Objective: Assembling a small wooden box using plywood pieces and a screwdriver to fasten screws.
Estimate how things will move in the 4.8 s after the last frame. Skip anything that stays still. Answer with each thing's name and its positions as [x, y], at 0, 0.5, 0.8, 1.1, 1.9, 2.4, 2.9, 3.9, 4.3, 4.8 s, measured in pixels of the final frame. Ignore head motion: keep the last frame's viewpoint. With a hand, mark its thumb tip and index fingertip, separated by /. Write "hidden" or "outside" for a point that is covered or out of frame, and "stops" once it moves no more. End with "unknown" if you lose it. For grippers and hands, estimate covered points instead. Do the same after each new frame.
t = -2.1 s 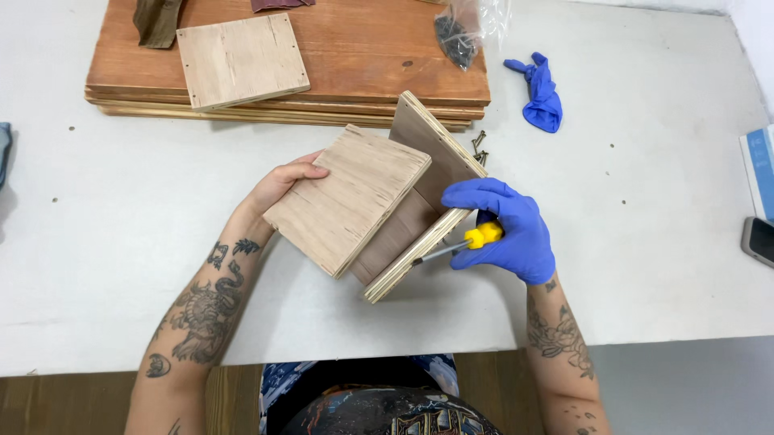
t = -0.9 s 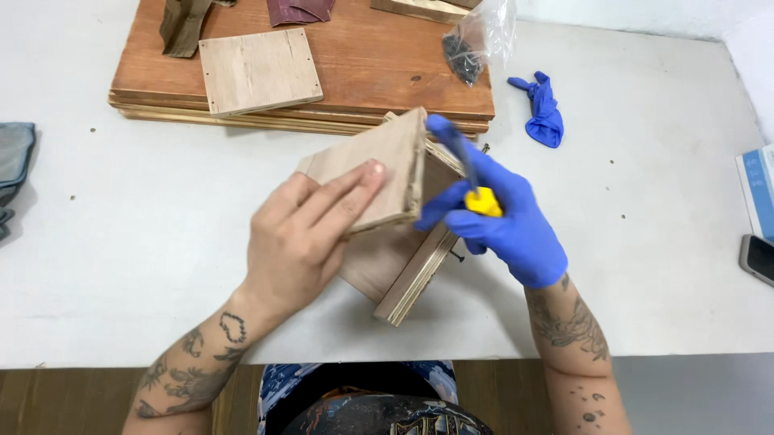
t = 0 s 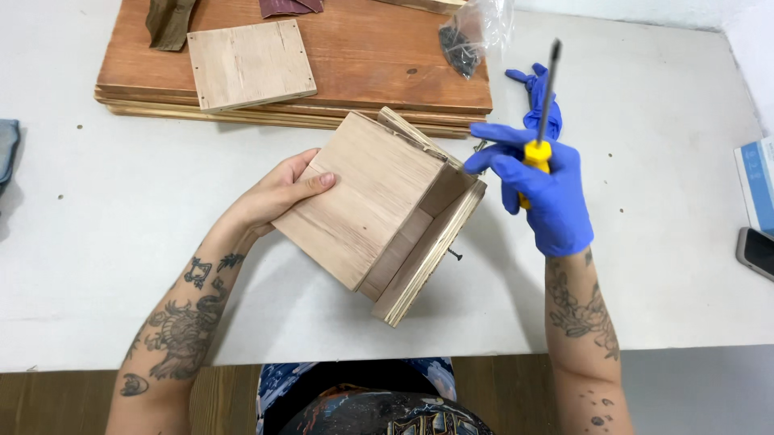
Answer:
yellow-handled screwdriver: [539, 140] [516, 162] [514, 161] [514, 162] [496, 163] [480, 158] [542, 189] [537, 234] [536, 267] [544, 305]
plain plywood panel: [359, 199] [367, 210] [366, 212] [368, 210] [363, 225] [368, 252] [332, 244] [355, 258] [362, 253] [365, 256]
partly assembled plywood box: [426, 224] [435, 224] [435, 225] [438, 225] [431, 234] [437, 239] [431, 236] stops
left hand: [333, 176]/[343, 167] [338, 184]/[342, 178] [337, 188]/[340, 182] [339, 185]/[342, 179] [332, 201]/[334, 194] [328, 240]/[332, 228] [299, 253]/[301, 221] [322, 243]/[302, 171] [335, 241]/[324, 179] [336, 244]/[326, 180]
right hand: [483, 163]/[477, 130] [477, 178]/[465, 162] [477, 178]/[466, 163] [477, 178]/[465, 165] [461, 183]/[450, 169] [448, 184]/[435, 169] [488, 198]/[472, 181] [483, 264]/[469, 204] [540, 294]/[546, 260] [563, 323]/[565, 301]

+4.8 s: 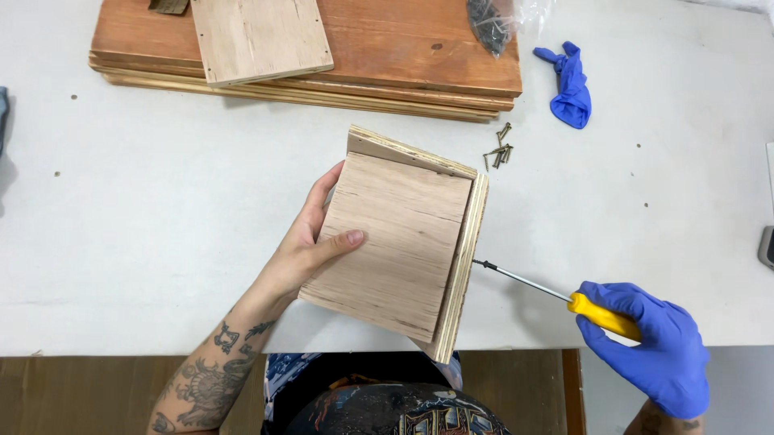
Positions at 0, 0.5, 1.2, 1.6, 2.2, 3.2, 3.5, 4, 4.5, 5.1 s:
yellow-handled screwdriver: [568, 300] [582, 302] [575, 302] [572, 298] [561, 299] [558, 299] [558, 295] [561, 295] [545, 292] [538, 292]
plain plywood panel: [388, 247] [391, 243] [384, 240] [385, 238] [385, 240] [389, 236] [389, 235] [388, 227] [383, 210] [380, 203]
partly assembled plywood box: [468, 234] [468, 234] [468, 234] [468, 234] [468, 234] [468, 234] [468, 234] [471, 226] [472, 222] [467, 217]
dark screw: [480, 262] [481, 260] [478, 262] [478, 260] [478, 259] [481, 254] [479, 254] [478, 251] [469, 246] [463, 244]
left hand: [360, 233]/[347, 163] [362, 230]/[349, 160] [359, 229]/[345, 153] [359, 228]/[344, 154] [360, 228]/[344, 154] [363, 224]/[349, 154] [364, 224]/[350, 153] [367, 218]/[350, 139] [367, 194]/[357, 116] [365, 181]/[362, 109]
right hand: [587, 319]/[591, 298] [599, 315]/[612, 300] [592, 316]/[600, 298] [588, 311]/[597, 300] [575, 317]/[582, 297] [558, 328]/[571, 297] [575, 313]/[579, 293] [569, 301]/[586, 286] [551, 306]/[567, 281] [544, 310]/[558, 284]

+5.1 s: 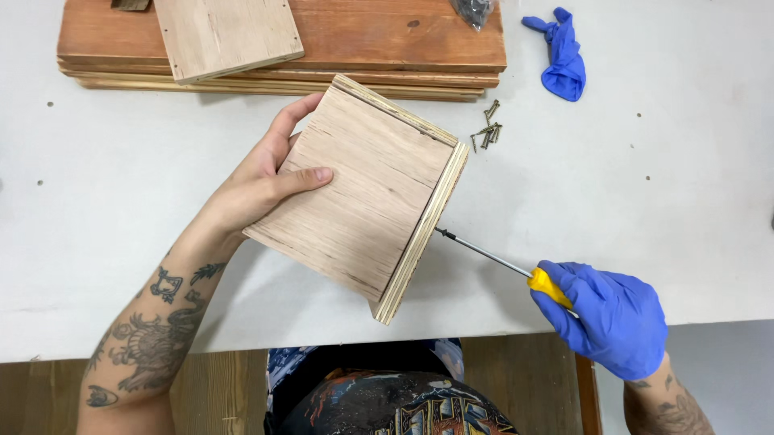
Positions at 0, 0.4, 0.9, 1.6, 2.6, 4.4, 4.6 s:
left hand: [329, 172]/[327, 95] [329, 172]/[327, 96] [332, 174]/[329, 96] [347, 181]/[333, 87] [351, 191]/[337, 92] stops
right hand: [535, 293]/[548, 266] [549, 282]/[555, 270] [534, 307]/[531, 277] [541, 307]/[509, 296] [560, 269]/[552, 248] [536, 301]/[528, 274] [547, 280]/[551, 265]

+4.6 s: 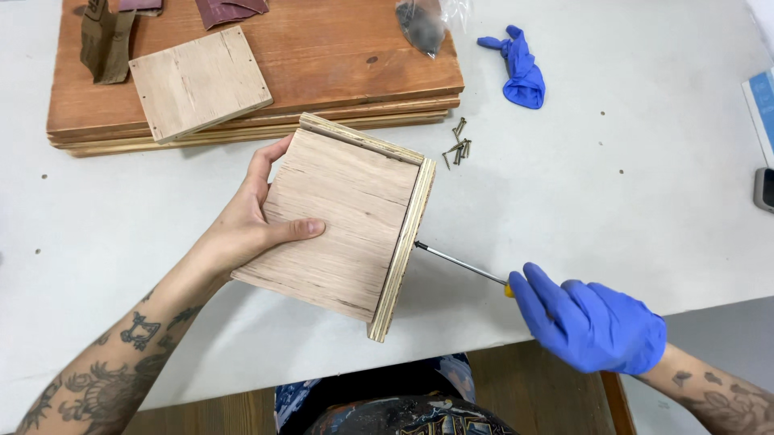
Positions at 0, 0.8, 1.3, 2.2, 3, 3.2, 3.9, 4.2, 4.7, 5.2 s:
yellow-handled screwdriver: [504, 284] [501, 272] [507, 271] [516, 266] [513, 262] [514, 264] [516, 263] [524, 269] [468, 370] [424, 350]
plain plywood panel: [330, 222] [334, 219] [334, 226] [340, 227] [336, 231] [335, 230] [340, 234] stops
dark screw: [417, 244] [418, 238] [420, 242] [427, 239] stops
left hand: [320, 225]/[300, 142] [325, 229]/[309, 162] [329, 235]/[314, 183] [336, 244]/[313, 187] [335, 233]/[311, 186] [337, 233]/[312, 183] [341, 232]/[315, 188] [337, 238]/[314, 189] [321, 239]/[312, 188] [306, 167]/[313, 137]
right hand: [523, 285]/[522, 270] [536, 279]/[512, 270] [519, 292]/[512, 271] [528, 278]/[526, 272] [516, 277]/[534, 260] [522, 280]/[531, 270] [523, 262]/[542, 301] [529, 281]/[549, 302] [455, 356]/[479, 345] [386, 326]/[425, 335]

